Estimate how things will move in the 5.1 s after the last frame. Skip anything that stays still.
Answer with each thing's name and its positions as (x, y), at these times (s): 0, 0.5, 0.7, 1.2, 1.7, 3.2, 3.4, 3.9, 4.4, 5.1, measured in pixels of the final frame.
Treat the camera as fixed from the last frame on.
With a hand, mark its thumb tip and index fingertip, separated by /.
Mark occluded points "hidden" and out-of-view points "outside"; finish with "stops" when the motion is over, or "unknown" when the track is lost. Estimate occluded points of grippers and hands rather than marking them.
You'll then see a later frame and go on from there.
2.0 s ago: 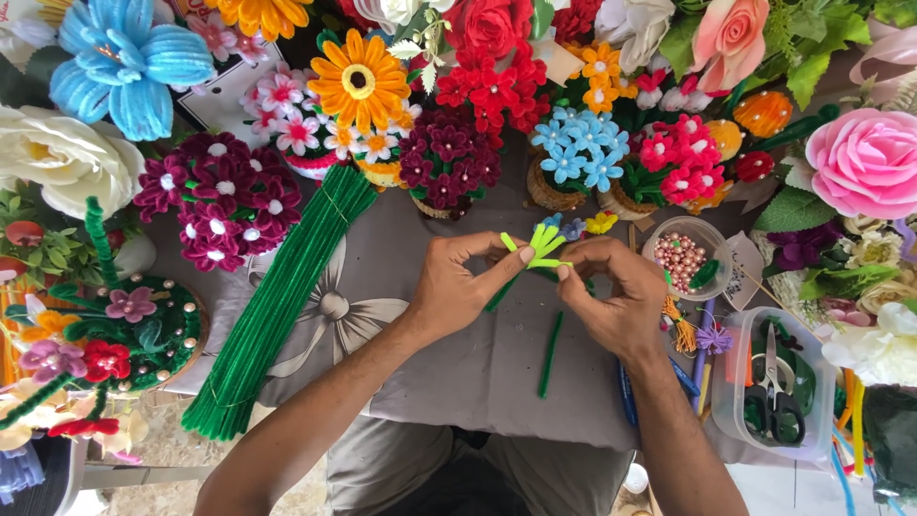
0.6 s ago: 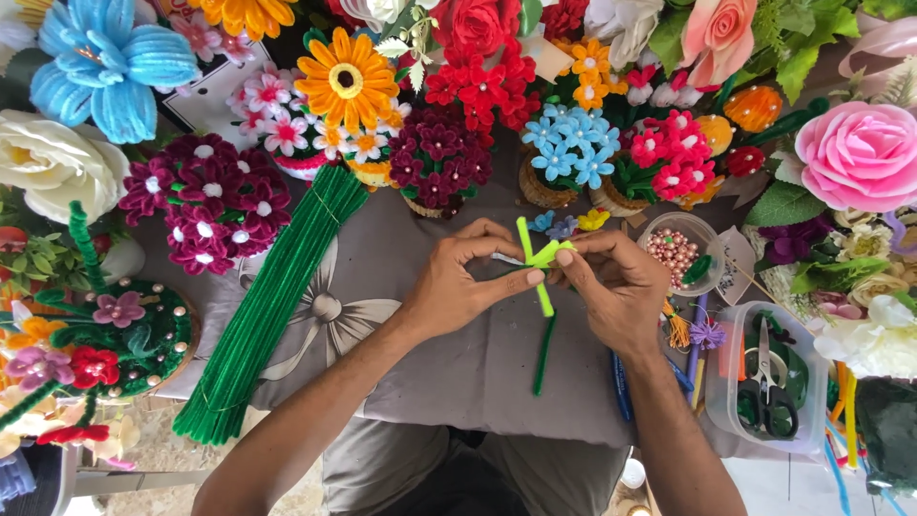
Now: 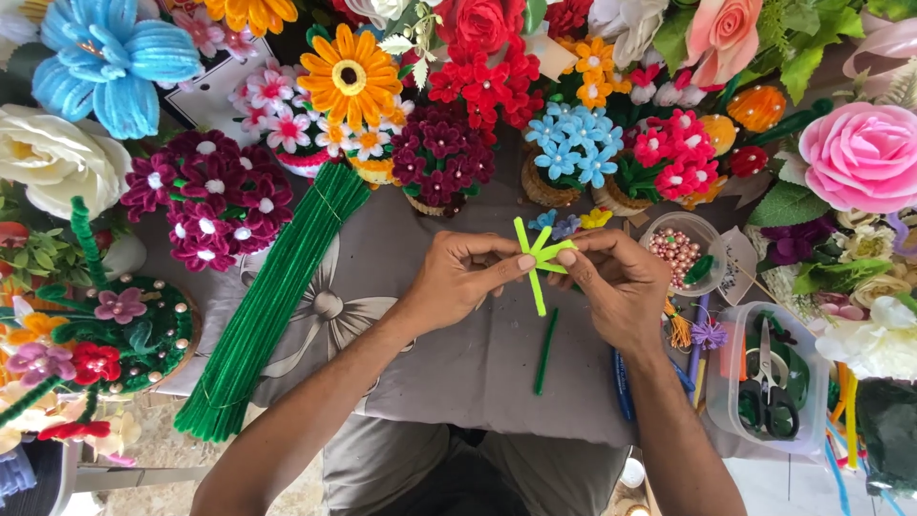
lime green pipe cleaner flower with dark green stem: (536, 259) (536, 265) (535, 267) (532, 269) (526, 257) (536, 263) (532, 261) (533, 278) stops
left hand: (529, 264)/(534, 253) (530, 267)/(534, 260) (528, 260)/(534, 260) (531, 264)/(532, 266) (520, 251)/(522, 255) (538, 274)/(537, 249) (535, 266)/(533, 241) (532, 284)/(532, 262) stops
right hand: (565, 253)/(566, 247) (563, 253)/(564, 250) (562, 254)/(561, 251) (561, 256)/(565, 254) (553, 266)/(561, 260) (544, 267)/(545, 263) (541, 265)/(544, 260) (550, 252)/(550, 254) (537, 266)/(539, 264) (534, 270)/(532, 258)

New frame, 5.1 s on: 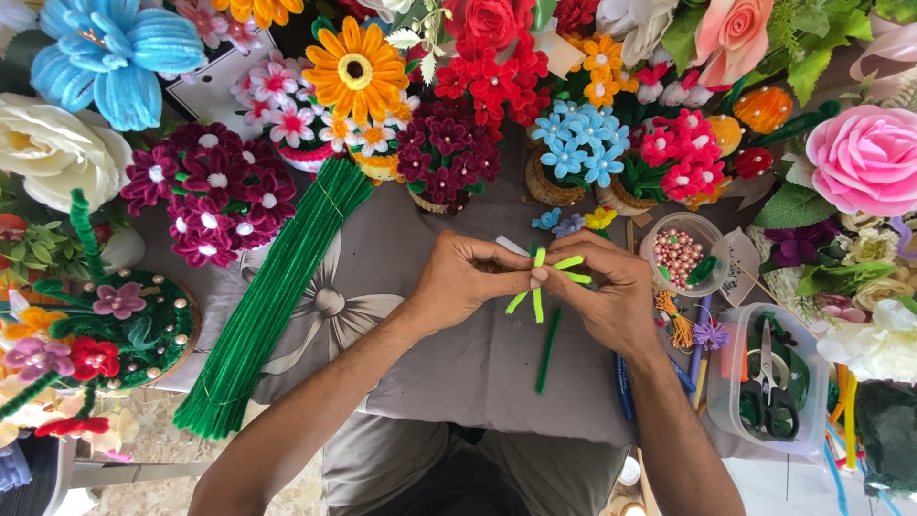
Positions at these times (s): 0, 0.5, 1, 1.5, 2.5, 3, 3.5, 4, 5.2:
lime green pipe cleaner flower with dark green stem: (539, 275) (538, 273) (540, 275) (539, 277) (531, 260) (524, 249) (525, 257) (522, 270) (525, 266)
left hand: (540, 281)/(536, 259) (544, 284)/(534, 263) (538, 290)/(533, 272) (548, 294)/(543, 263) (533, 267)/(531, 251) (527, 250)/(529, 236) (527, 260)/(527, 245) (529, 276)/(526, 262) (528, 275)/(526, 263)
right hand: (539, 269)/(537, 257) (542, 265)/(545, 259) (546, 264)/(543, 256) (543, 268)/(543, 249) (559, 258)/(560, 236) (550, 259)/(550, 245) (546, 260)/(544, 259) (542, 256)/(536, 256) (544, 260)/(545, 249)

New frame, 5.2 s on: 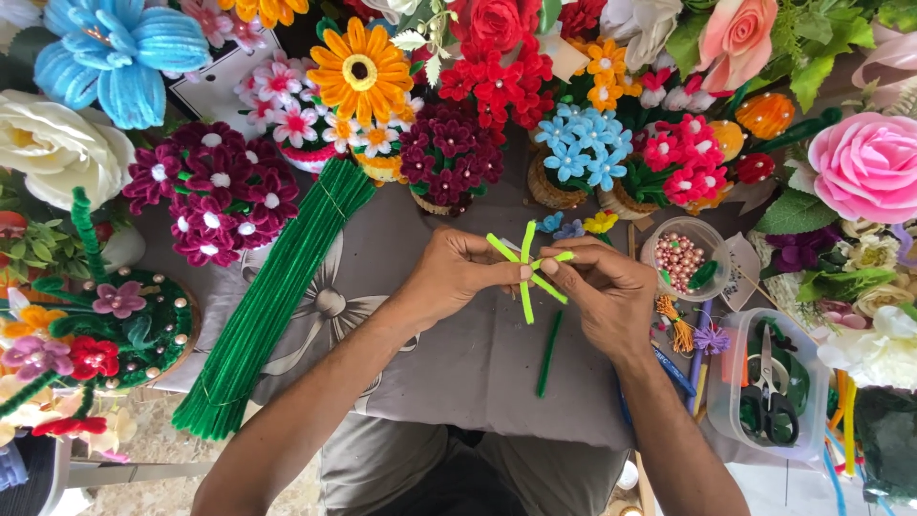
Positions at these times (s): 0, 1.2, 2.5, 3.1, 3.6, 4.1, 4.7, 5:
left hand: (530, 277)/(528, 265) (527, 254)/(528, 254) (520, 260)/(520, 247) (521, 265)/(521, 251) (519, 271)/(520, 255) (515, 270)/(520, 252) (515, 269)/(518, 255) (510, 265)/(512, 262)
right hand: (546, 263)/(547, 251) (552, 252)/(550, 234) (542, 264)/(539, 253) (533, 267)/(536, 254) (535, 269)/(531, 261) (532, 267)/(530, 265) (530, 271)/(530, 259) (527, 266)/(529, 253)

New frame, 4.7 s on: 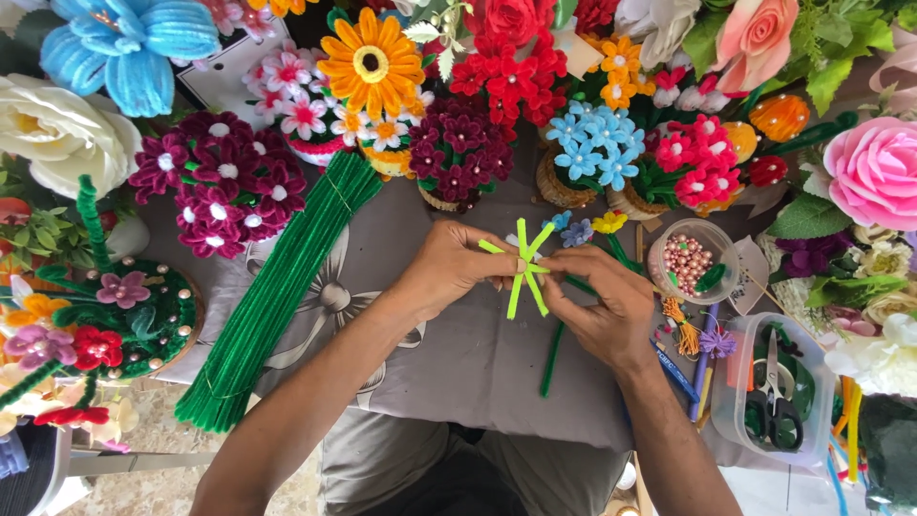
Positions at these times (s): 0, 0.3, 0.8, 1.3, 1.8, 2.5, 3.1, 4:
lime green pipe cleaner flower with dark green stem: (526, 264) (522, 263) (524, 269) (527, 276) (528, 281) (532, 276) (536, 282) (534, 287)
left hand: (523, 269)/(526, 255) (518, 264)/(520, 261) (521, 272)/(523, 273) (524, 279)/(527, 281) (527, 287)/(533, 278) (529, 279)/(532, 270) (540, 290)/(534, 274) (532, 292)/(533, 285)
right hand: (539, 271)/(540, 259) (536, 266)/(539, 253) (547, 284)/(533, 279) (545, 293)/(537, 289) (543, 287)/(535, 290) (547, 284)/(539, 285) (550, 286)/(547, 298) (559, 292)/(528, 292)

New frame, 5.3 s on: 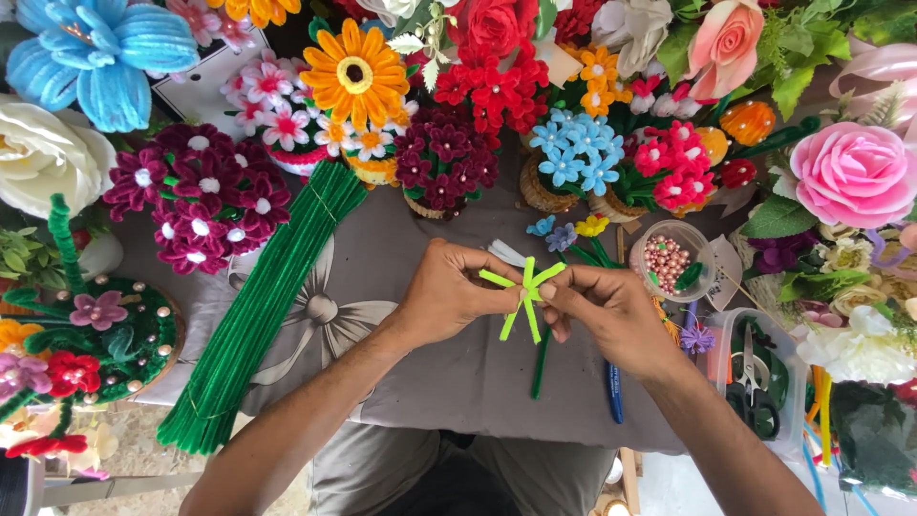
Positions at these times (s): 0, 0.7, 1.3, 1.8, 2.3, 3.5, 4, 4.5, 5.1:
lime green pipe cleaner flower with dark green stem: (526, 291) (528, 274) (531, 295) (521, 281) (521, 273) (521, 274) (519, 278) (513, 284) (518, 295)
left hand: (521, 301)/(522, 282) (534, 278)/(529, 266) (527, 303)/(527, 286) (527, 286)/(525, 275) (524, 275)/(521, 265) (520, 277)/(521, 266) (518, 282)/(518, 270) (511, 283)/(514, 284) (517, 291)/(518, 298)
right hand: (543, 287)/(540, 308) (546, 271)/(547, 263) (539, 269)/(537, 273) (543, 288)/(542, 267) (537, 270)/(545, 248) (539, 280)/(534, 274) (536, 280)/(531, 277) (522, 289)/(523, 282) (561, 323)/(522, 302)

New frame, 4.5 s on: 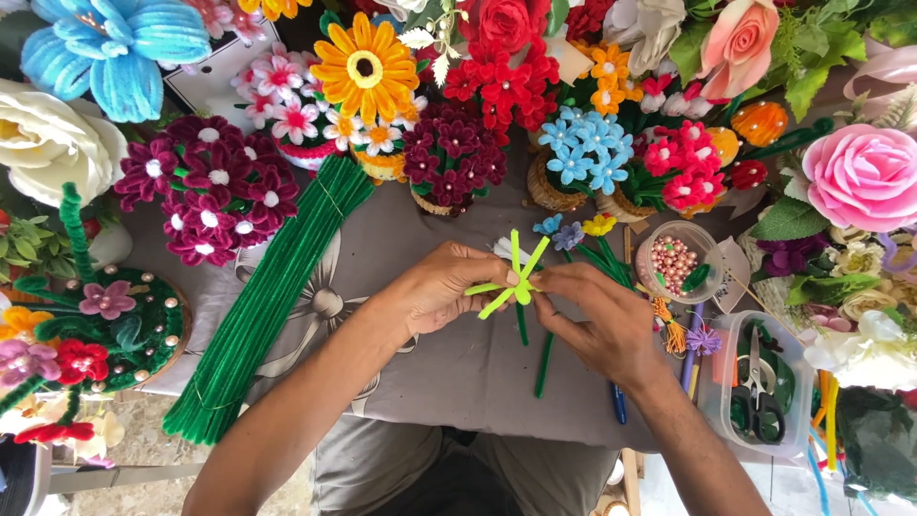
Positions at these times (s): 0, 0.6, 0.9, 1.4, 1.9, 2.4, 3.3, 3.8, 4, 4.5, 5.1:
lime green pipe cleaner flower with dark green stem: (519, 282) (523, 294) (525, 292) (526, 291) (520, 284) (527, 292) (540, 263) (533, 261) (531, 265) stops
left hand: (517, 281)/(520, 283) (523, 289)/(523, 296) (527, 294)/(525, 297) (528, 294)/(521, 283) (512, 286)/(511, 279) (528, 297)/(521, 288) (531, 269)/(529, 243) (530, 267)/(526, 252) (528, 271)/(524, 256) (534, 285)/(526, 269) (538, 273)/(533, 268)
right hand: (528, 288)/(529, 280) (567, 322)/(529, 300) (544, 303)/(531, 300) (533, 294)/(535, 299) (538, 295)/(527, 282) (538, 300)/(532, 302) (565, 262)/(561, 251) (557, 267)/(555, 259) (550, 275)/(549, 265) (553, 270)/(550, 273) (555, 275)/(558, 264)

